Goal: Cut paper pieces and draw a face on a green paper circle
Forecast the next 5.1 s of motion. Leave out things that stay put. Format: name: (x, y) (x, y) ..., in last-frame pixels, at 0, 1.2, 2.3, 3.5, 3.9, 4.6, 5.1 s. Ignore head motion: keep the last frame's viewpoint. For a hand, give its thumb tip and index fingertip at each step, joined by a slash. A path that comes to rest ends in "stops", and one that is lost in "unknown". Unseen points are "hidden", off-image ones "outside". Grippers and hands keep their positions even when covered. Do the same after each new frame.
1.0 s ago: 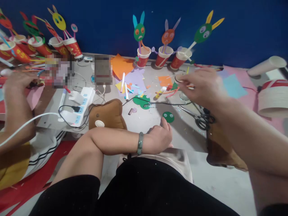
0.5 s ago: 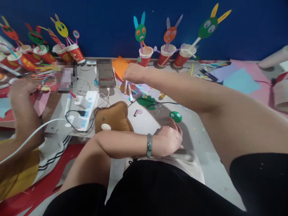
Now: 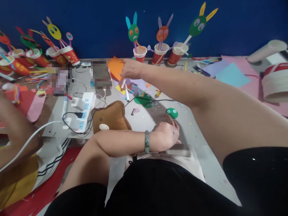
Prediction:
white marker with pink ends: (123, 83) (214, 118) (273, 119) (205, 119) (197, 119) (194, 119) (194, 120)
left hand: (180, 140)/(174, 120) (179, 142)/(172, 120) (217, 146)/(199, 158) (179, 132)/(172, 128) (177, 132)/(174, 126) stops
right hand: (118, 72)/(127, 74) (196, 113)/(194, 113) (259, 115)/(239, 125) (187, 116)/(181, 109) (180, 116)/(182, 116) (180, 116)/(183, 118) (181, 117)/(184, 119)

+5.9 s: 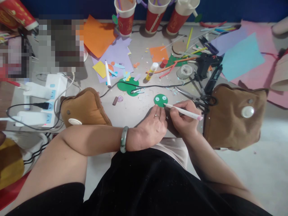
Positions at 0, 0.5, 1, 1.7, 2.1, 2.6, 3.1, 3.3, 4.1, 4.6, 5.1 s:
white marker with pink ends: (183, 112) (182, 113) (181, 113) (182, 113) (183, 113) (185, 107) (185, 111) (182, 113) (177, 114) stops
right hand: (171, 106)/(173, 109) (170, 108)/(172, 110) (168, 108)/(169, 110) (170, 108)/(172, 110) (172, 108)/(174, 110) (175, 102)/(174, 104) (172, 106)/(172, 106) (170, 108)/(171, 108) stops

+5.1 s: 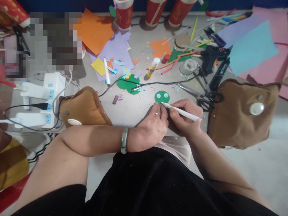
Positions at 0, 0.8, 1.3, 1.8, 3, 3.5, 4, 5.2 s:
right hand: (171, 108)/(171, 109) (172, 108)/(174, 109) (175, 107)/(177, 108) (174, 107)/(176, 108) (173, 108)/(175, 109) (170, 108)/(171, 108) (176, 106)/(177, 106) (169, 109)/(169, 110)

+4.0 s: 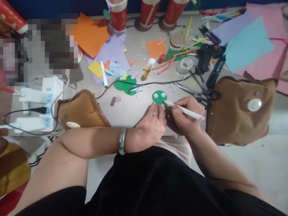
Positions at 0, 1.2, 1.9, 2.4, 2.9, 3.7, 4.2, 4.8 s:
white marker with pink ends: (184, 110) (177, 112) (178, 111) (183, 110) (181, 112) (193, 104) (216, 108) (205, 107)
left hand: (161, 122)/(161, 111) (161, 121)/(162, 108) (161, 121)/(163, 108) (161, 122)/(161, 110) (160, 121)/(162, 110) (163, 120)/(160, 113) (177, 114)/(170, 113) (180, 115)/(172, 113)
right hand: (173, 105)/(174, 106) (167, 108)/(167, 109) (167, 108)/(167, 109) (172, 106)/(173, 106) (170, 108)/(171, 109) (182, 98)/(185, 99) (208, 106)/(209, 109) (198, 106)/(199, 110)

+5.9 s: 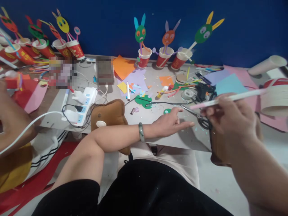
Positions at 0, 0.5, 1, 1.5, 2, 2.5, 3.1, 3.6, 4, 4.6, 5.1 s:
white marker with pink ends: (227, 99) (149, 75) (130, 79) (132, 84) stops
white marker with dark end: (128, 91) (128, 91) (129, 97) (153, 89) (202, 124) (192, 122) (191, 120) (191, 123) (191, 121) (188, 122) (188, 122)
left hand: (192, 123)/(186, 114) (181, 131)/(181, 131) (180, 131)/(180, 133) (175, 132)/(177, 135) (177, 140)/(176, 126) (176, 142)/(173, 127) (176, 144)/(172, 126) (176, 144)/(173, 125) stops
right hand: (209, 93)/(213, 101) (144, 77)/(148, 75) (126, 95)/(131, 95) (151, 95)/(155, 97) (196, 123)/(194, 120) (183, 119)/(183, 119) (182, 119)/(184, 117) (181, 121)/(182, 119) (181, 118)/(183, 120) (178, 120)/(179, 120) (178, 120)/(179, 120)

